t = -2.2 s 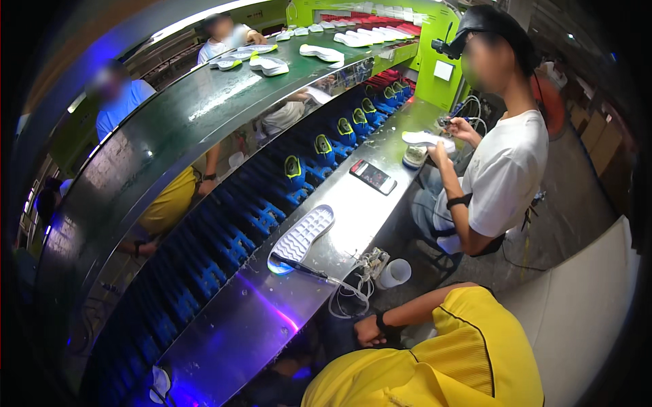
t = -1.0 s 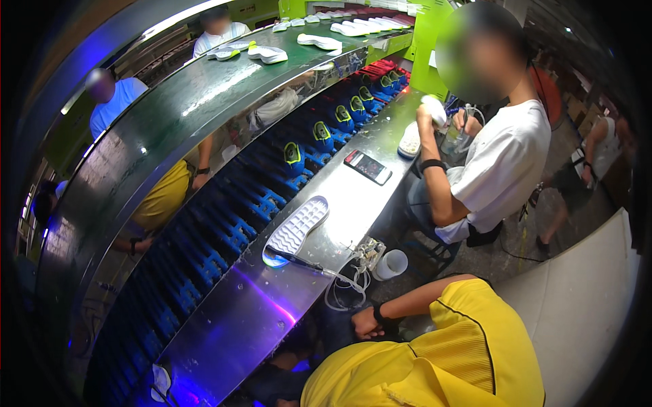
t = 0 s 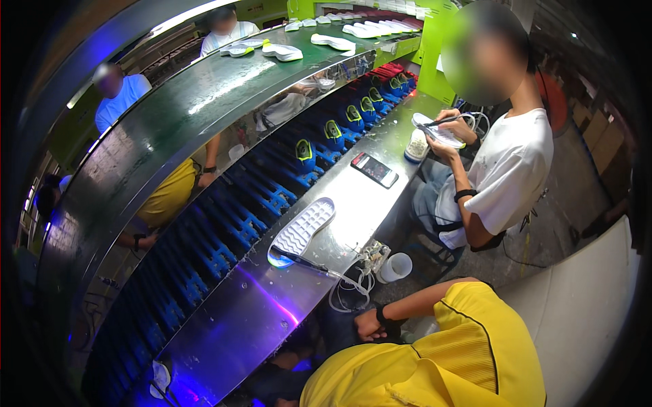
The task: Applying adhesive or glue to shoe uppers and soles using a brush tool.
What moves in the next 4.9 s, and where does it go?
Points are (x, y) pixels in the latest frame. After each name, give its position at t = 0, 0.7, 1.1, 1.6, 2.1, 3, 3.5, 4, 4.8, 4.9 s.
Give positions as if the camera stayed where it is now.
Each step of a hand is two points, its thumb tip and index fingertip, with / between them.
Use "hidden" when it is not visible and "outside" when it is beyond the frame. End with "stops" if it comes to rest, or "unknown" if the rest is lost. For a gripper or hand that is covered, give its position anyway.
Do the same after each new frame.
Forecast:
left hand: (291, 394)/(293, 395) (290, 392)/(292, 392) (292, 389)/(293, 389) (293, 391)/(293, 390) (293, 392)/(293, 391) (298, 400)/(297, 397) (295, 400)/(294, 401) outside (240, 380)/(234, 376) (235, 375)/(226, 369)
right hand: (368, 341)/(373, 338) (369, 341)/(374, 339) (370, 339)/(376, 338) (372, 339)/(377, 337) (371, 341)/(376, 339) (370, 339)/(376, 337) (368, 341)/(373, 340) (360, 362)/(365, 363) (363, 355)/(368, 354) (363, 355)/(368, 354)

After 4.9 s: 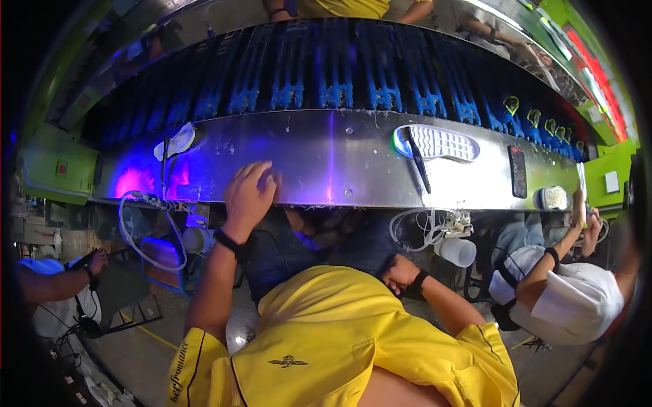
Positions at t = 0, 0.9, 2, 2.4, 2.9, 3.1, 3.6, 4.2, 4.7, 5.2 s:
left hand: (271, 180)/(268, 166) (344, 131)/(331, 105) (354, 136)/(340, 113) (333, 118)/(331, 112) (331, 118)/(328, 111) (331, 121)/(330, 114) (326, 119)/(324, 114) (363, 128)/(351, 125) (371, 145)/(362, 120) (362, 135)/(352, 111)
right hand: (385, 279)/(388, 283) (426, 270)/(428, 273) (430, 280)/(433, 283) (437, 285)/(439, 287) (438, 282)/(438, 284) (438, 283)/(439, 285) (437, 282)/(438, 284) (437, 282)/(437, 285) (431, 275)/(432, 278) (433, 278)/(433, 281)

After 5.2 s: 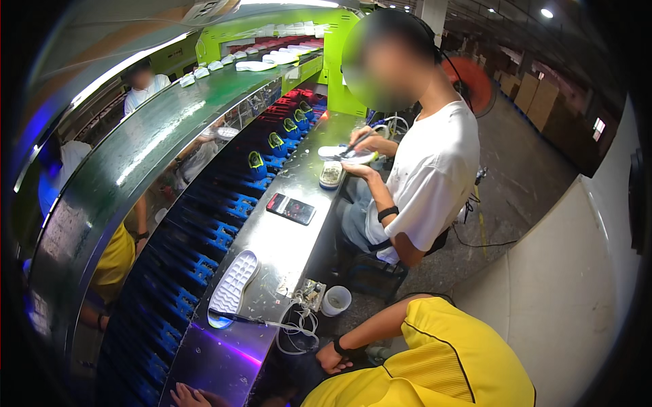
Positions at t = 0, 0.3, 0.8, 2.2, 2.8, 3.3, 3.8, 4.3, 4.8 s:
left hand: (195, 392)/(180, 385) (189, 388)/(186, 386) (181, 383)/(182, 386) (146, 383)/(146, 379) (154, 390)/(151, 388) (161, 385)/(174, 399) (159, 381)/(163, 389) (160, 392)/(156, 388) (159, 382)/(143, 369)

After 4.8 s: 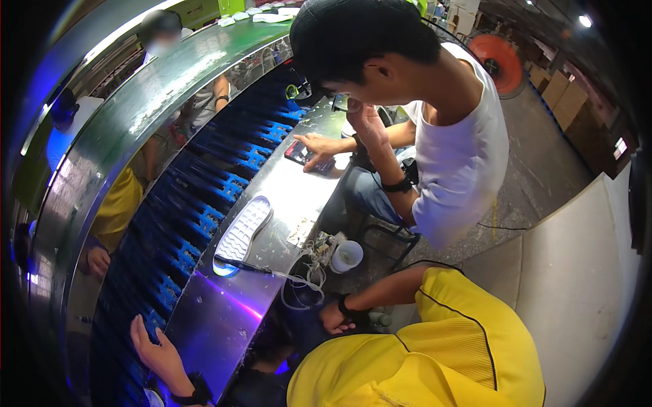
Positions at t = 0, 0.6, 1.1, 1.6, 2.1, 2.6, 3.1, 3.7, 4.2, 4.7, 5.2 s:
left hand: (150, 336)/(134, 321) (198, 355)/(176, 351) (198, 369)/(184, 367) (189, 374)/(175, 368) outside/(181, 405) outside outside (188, 387)/(177, 383) (188, 382)/(179, 379) unknown
right hand: (340, 332)/(341, 332) (336, 331)/(339, 329) (336, 333)/(339, 332) (322, 352)/(327, 353) (331, 372)/(338, 372) (357, 342)/(347, 342) (345, 351)/(346, 349) (333, 341)/(338, 339) (345, 339)/(349, 337) (351, 341)/(355, 339) (354, 341)/(358, 339)

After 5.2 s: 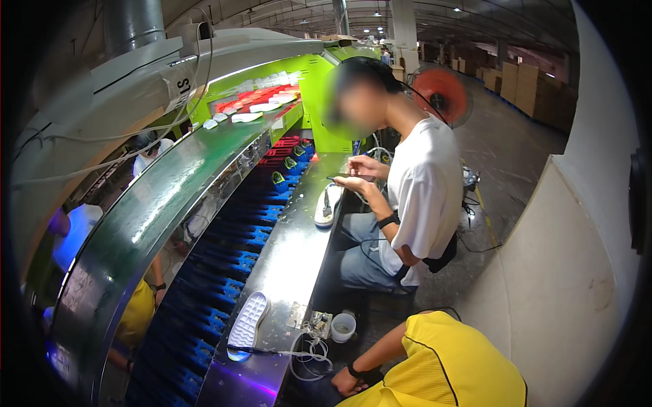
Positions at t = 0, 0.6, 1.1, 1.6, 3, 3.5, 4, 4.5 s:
right hand: (353, 392)/(356, 390) outside outside outside outside (328, 403)/(333, 401) (334, 399)/(338, 397) (339, 404)/(343, 402)

